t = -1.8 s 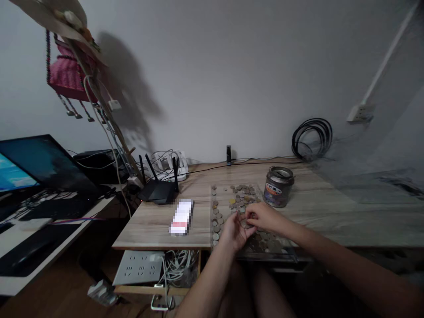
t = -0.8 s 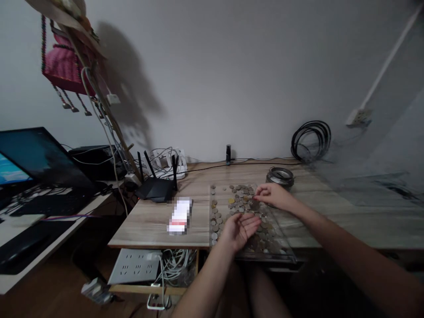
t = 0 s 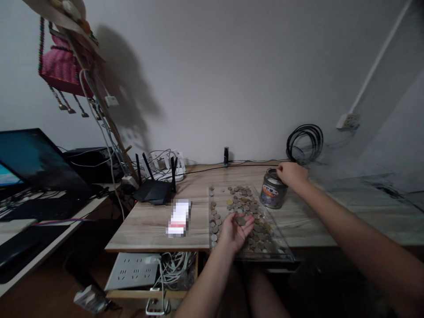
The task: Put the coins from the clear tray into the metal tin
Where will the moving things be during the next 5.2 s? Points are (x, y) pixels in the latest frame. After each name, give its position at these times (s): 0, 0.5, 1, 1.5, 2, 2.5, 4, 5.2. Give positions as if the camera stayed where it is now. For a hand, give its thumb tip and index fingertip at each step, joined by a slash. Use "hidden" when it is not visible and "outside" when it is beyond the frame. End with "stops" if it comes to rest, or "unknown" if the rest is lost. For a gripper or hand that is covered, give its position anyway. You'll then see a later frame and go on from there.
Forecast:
silver coin: (240, 221) (261, 186) (270, 171) (277, 175) hidden hidden hidden hidden
left hand: (237, 212)/(244, 214) (240, 208)/(251, 209) (252, 221)/(256, 220) (252, 222)/(256, 221) (251, 223)/(255, 222) (253, 225)/(258, 223) (233, 233)/(231, 222) (238, 254)/(241, 251)
right hand: (276, 172)/(276, 173) (263, 186)/(258, 188) (270, 173)/(268, 172) (278, 177)/(278, 178) (277, 174)/(277, 173) (276, 173)/(277, 173) (255, 240)/(253, 238) (257, 253)/(253, 253)

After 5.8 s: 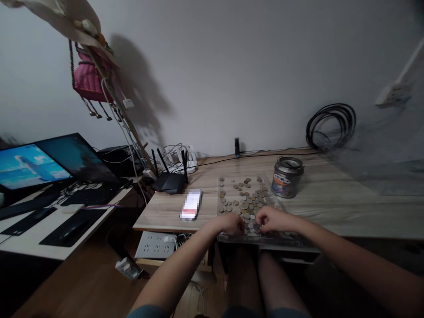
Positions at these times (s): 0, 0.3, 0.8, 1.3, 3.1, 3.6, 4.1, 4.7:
small handful of coins: hidden (243, 216) (249, 211) (250, 208) (253, 204) (253, 208) (249, 205) hidden
left hand: (240, 235)/(242, 237) (247, 210)/(250, 210) (250, 206)/(252, 205) (250, 202)/(251, 201) (252, 202)/(250, 204) (247, 200)/(256, 202) (238, 193)/(253, 196) (255, 225)/(256, 224)
right hand: (262, 231)/(263, 228) (249, 210)/(253, 209) unknown

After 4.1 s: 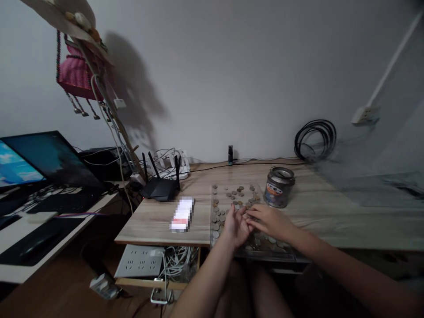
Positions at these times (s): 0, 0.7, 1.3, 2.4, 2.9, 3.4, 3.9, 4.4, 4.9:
left hand: (233, 203)/(248, 207) (250, 238)/(250, 236) (247, 232)/(243, 225) (248, 245)/(241, 228) (246, 250)/(249, 242) (237, 249)/(247, 245) (235, 250)/(240, 249) (246, 221)/(246, 218) (239, 216)/(240, 217)
right hand: (247, 222)/(246, 220) (266, 177)/(264, 177) (267, 240)/(256, 232) (282, 250)/(263, 238) (280, 248)/(264, 239) (285, 248)/(276, 248) (283, 249)/(267, 247) (284, 251)/(275, 257) (260, 208)/(252, 204)

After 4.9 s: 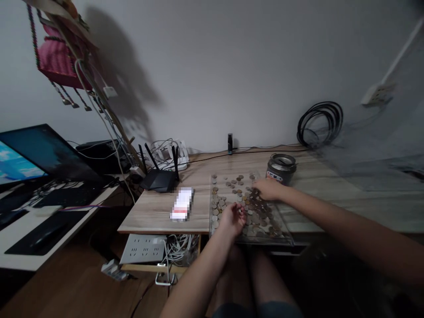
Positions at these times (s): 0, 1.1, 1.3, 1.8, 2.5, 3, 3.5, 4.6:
handful of coins: (237, 213) (236, 212) (232, 210) (231, 210) (227, 211) (226, 210) (226, 211) (229, 215)
left hand: (238, 204)/(239, 206) (235, 204)/(236, 204) (231, 204)/(231, 203) (230, 204)/(230, 202) (225, 202)/(225, 208) stops
right hand: (259, 196)/(251, 192) (279, 227)/(275, 226) (266, 226)/(259, 223) (256, 237)/(253, 235) (250, 204)/(248, 200) (246, 198)/(245, 195) unknown

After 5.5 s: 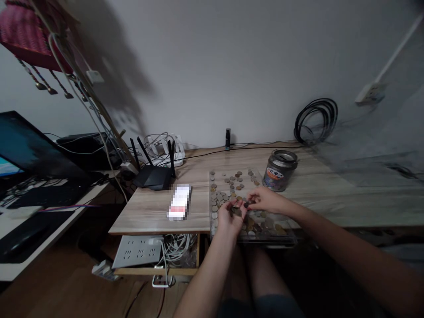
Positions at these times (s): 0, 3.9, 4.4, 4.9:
handful of coins: (235, 211) (246, 217) (243, 215) (246, 217)
left hand: (232, 202)/(233, 200) (255, 200)/(249, 207) (248, 195)/(245, 206) (252, 201)/(252, 207)

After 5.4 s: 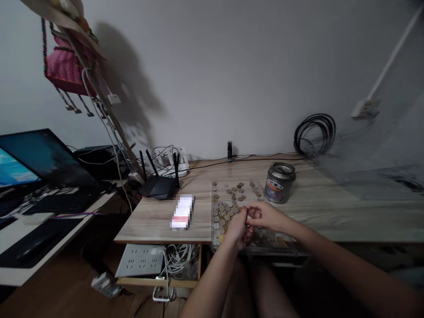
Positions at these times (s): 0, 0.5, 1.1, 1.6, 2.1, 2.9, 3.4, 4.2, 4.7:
handful of coins: (246, 230) (249, 228) (248, 227) (248, 227) (248, 225) (246, 224) (246, 224) (246, 220) hidden
left hand: (245, 203)/(253, 220) (253, 213)/(257, 221) (251, 211)/(255, 220) (254, 210)/(258, 218) (249, 209)/(253, 218) (247, 212)/(251, 214) (249, 210)/(253, 215) (247, 212)/(251, 216) (248, 218)/(249, 212)
right hand: (244, 222)/(244, 220) (278, 168)/(278, 172) (252, 203)/(248, 203) (267, 178)/(266, 178) unknown

